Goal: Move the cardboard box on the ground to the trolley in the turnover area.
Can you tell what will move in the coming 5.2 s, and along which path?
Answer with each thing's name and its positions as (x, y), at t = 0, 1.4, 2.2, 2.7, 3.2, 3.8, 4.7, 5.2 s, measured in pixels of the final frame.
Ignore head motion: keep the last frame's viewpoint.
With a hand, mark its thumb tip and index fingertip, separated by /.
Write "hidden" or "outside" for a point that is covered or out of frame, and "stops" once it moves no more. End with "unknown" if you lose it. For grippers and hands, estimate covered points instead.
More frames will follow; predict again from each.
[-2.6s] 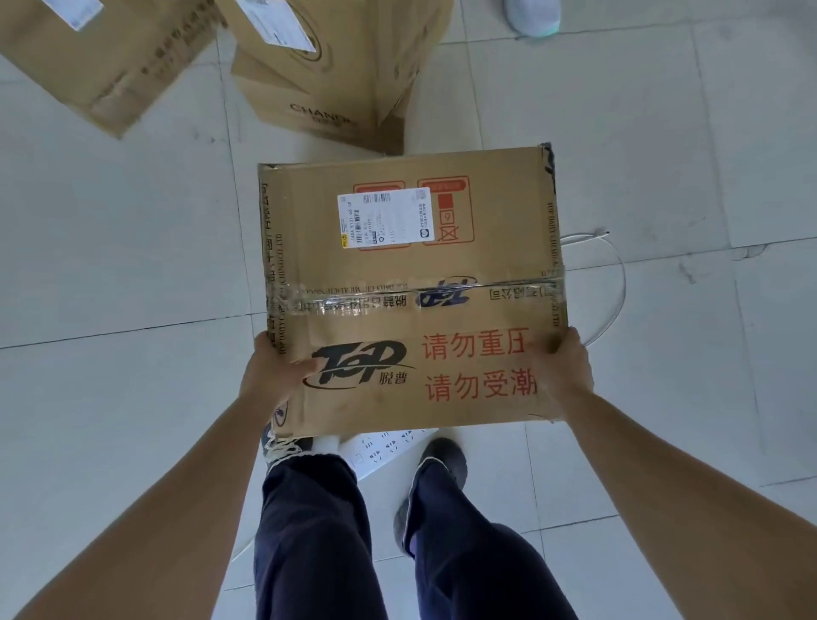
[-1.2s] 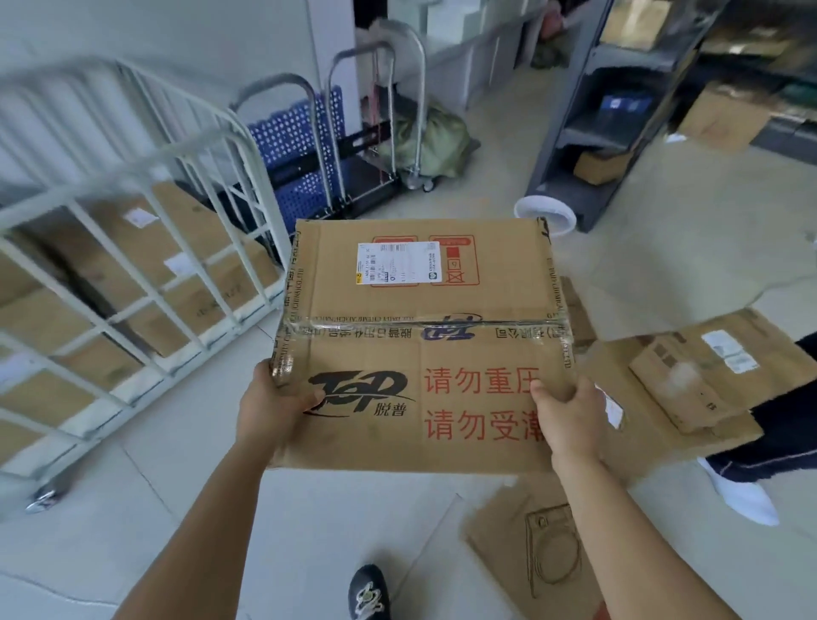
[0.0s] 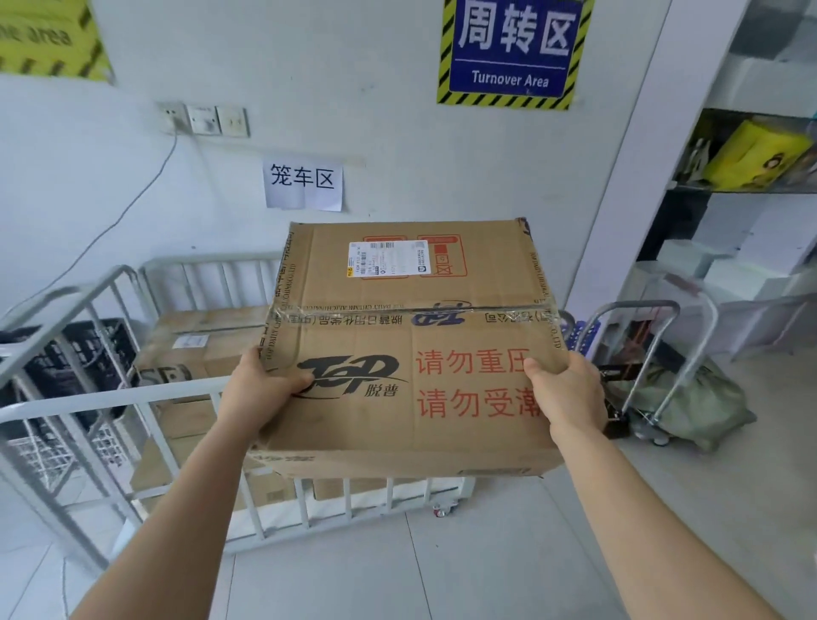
TOP-logo cardboard box with red lettering: (408, 345) (364, 282) (360, 320) (356, 343) (355, 342) (365, 347) stops
left hand: (313, 373)/(274, 351) (324, 279)/(302, 278) (323, 319)/(304, 317) (323, 347)/(303, 343) (322, 348)/(302, 342) (332, 309)/(328, 302) (372, 243)/(374, 237) (430, 234)/(433, 226)
right hand: (531, 353)/(554, 356) (412, 265)/(423, 268) (397, 306)/(406, 307) (392, 334)/(402, 334) (390, 338)/(406, 330) (382, 302)/(386, 296) (425, 250)/(436, 243) (487, 250)/(505, 239)

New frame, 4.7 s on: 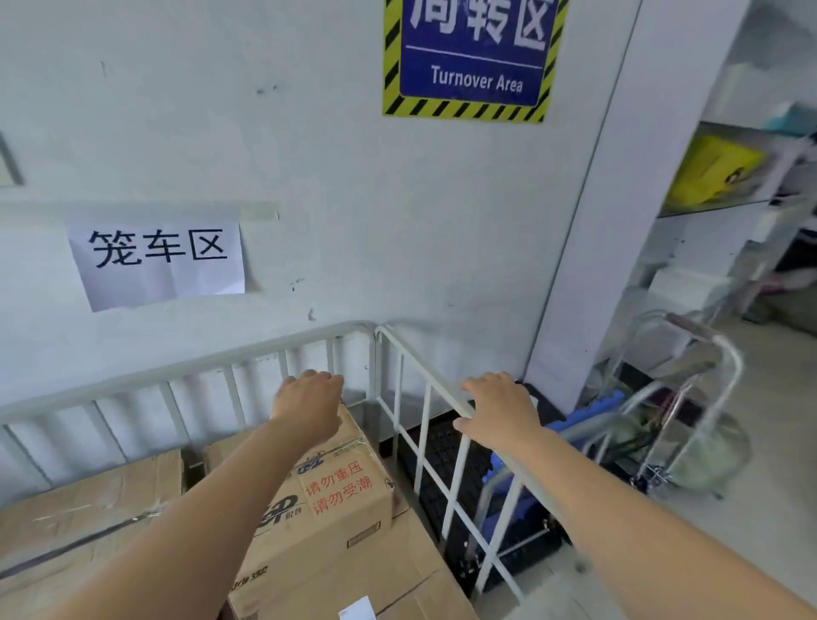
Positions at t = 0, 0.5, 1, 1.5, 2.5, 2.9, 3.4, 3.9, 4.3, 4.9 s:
left hand: (335, 405)/(336, 389) (485, 414)/(482, 388) (681, 531)/(678, 494) outside unknown
right hand: (453, 415)/(462, 386) (655, 470)/(666, 425) outside unknown

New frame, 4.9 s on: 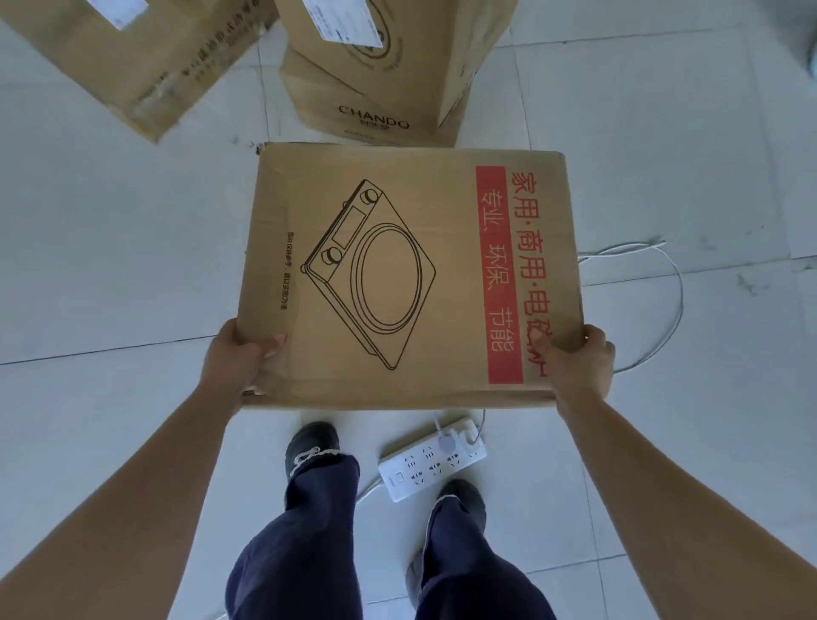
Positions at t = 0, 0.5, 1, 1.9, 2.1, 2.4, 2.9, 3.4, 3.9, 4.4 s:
induction cooker box with red stripe: (408, 275) (154, 228) hidden hidden hidden hidden hidden hidden hidden hidden
left hand: (281, 338)/(263, 322) outside unknown
right hand: (532, 332)/(575, 330) (459, 259)/(577, 217) unknown

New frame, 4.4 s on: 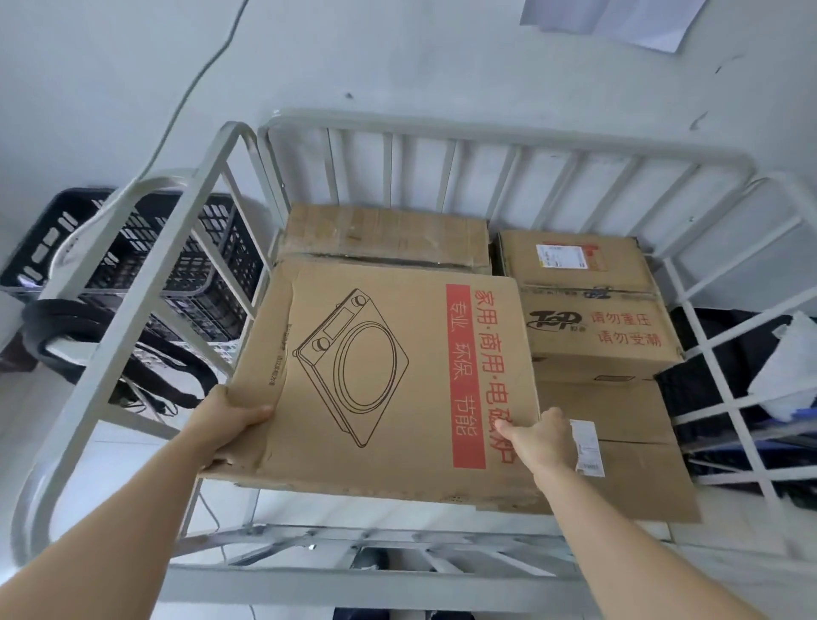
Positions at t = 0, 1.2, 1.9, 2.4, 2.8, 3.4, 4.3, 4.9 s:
induction cooker box with red stripe: (386, 380) (369, 411) (390, 428) (380, 419) (370, 420) (372, 432) hidden hidden
left hand: (275, 410)/(240, 398) (260, 455)/(241, 439) (310, 448)/(278, 430) (290, 437)/(268, 418) (282, 445)/(254, 421) (349, 379)/(345, 364) outside unknown
right hand: (493, 421)/(532, 422) (470, 455)/(498, 453) (457, 441)/(476, 434) (453, 452)/(487, 444) (447, 446)/(477, 436) (488, 433)/(507, 414) outside unknown

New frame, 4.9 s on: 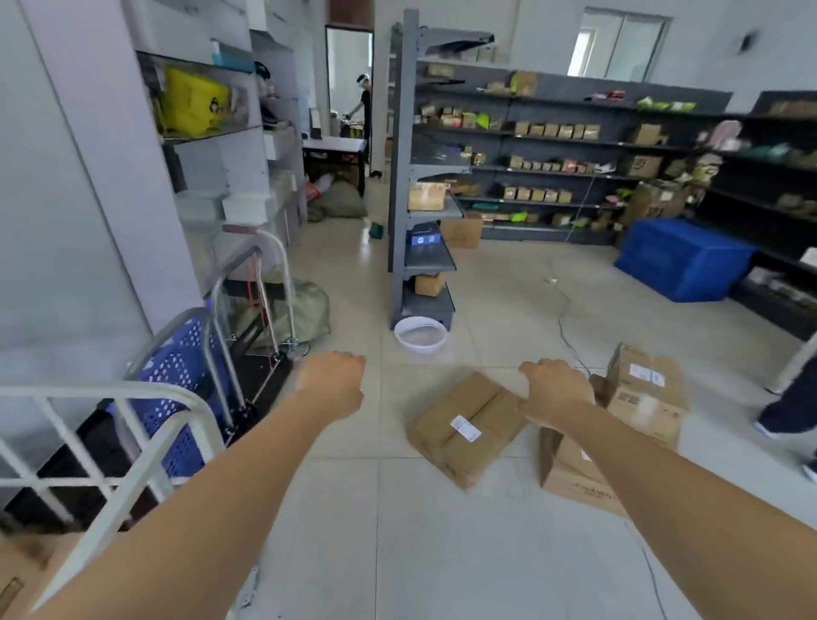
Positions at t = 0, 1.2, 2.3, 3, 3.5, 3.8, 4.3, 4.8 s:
wide flat cardboard box with white label: (467, 428) (467, 428) (472, 417) (468, 419) (460, 377) (445, 347) (412, 332) (361, 362)
left hand: (357, 386)/(353, 366) (461, 367)/(454, 364) (462, 441)/(445, 449) (445, 435)/(429, 444) (436, 392)/(418, 400) (428, 364)/(411, 375) (411, 356)/(392, 379) (381, 405)/(351, 460)
right hand: (525, 395)/(521, 369) (542, 350)/(541, 346) (512, 400)/(516, 396) (503, 399)/(517, 393) (499, 355)/(512, 350) (483, 318)/(493, 315) (444, 283)/(446, 276) (400, 284)/(400, 274)

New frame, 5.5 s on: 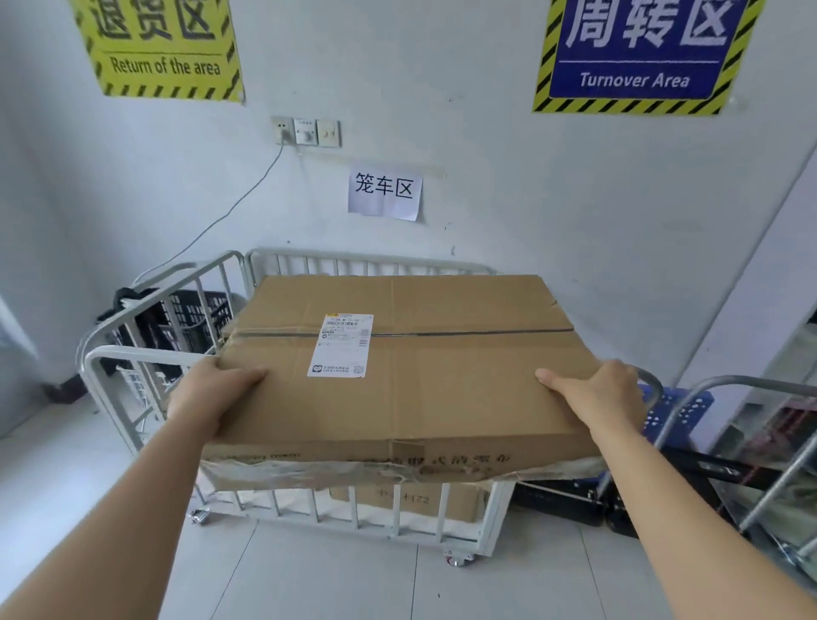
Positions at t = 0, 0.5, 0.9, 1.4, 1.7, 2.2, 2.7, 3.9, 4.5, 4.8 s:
wide flat cardboard box with white label: (402, 371) (382, 286) (379, 279) (394, 312) (399, 336) (400, 373) (398, 394) (410, 377) stops
left hand: (267, 367)/(236, 365) (289, 290)/(262, 290) (311, 281)/(295, 285) (334, 317)/(317, 319) (343, 342)/(326, 348) (342, 389)/(322, 386) (337, 410)/(317, 405) (371, 375)/(365, 371) (419, 317)/(424, 312) (458, 297)/(464, 296)
right hand: (531, 369)/(583, 379) (480, 294)/(522, 303) (464, 293)/(501, 302) (457, 326)/(486, 337) (462, 353)/(493, 361) (459, 401)/(488, 408) (458, 427)/(478, 430) (452, 393)/(465, 387) (478, 338)/(490, 334) (509, 337)/(528, 331)

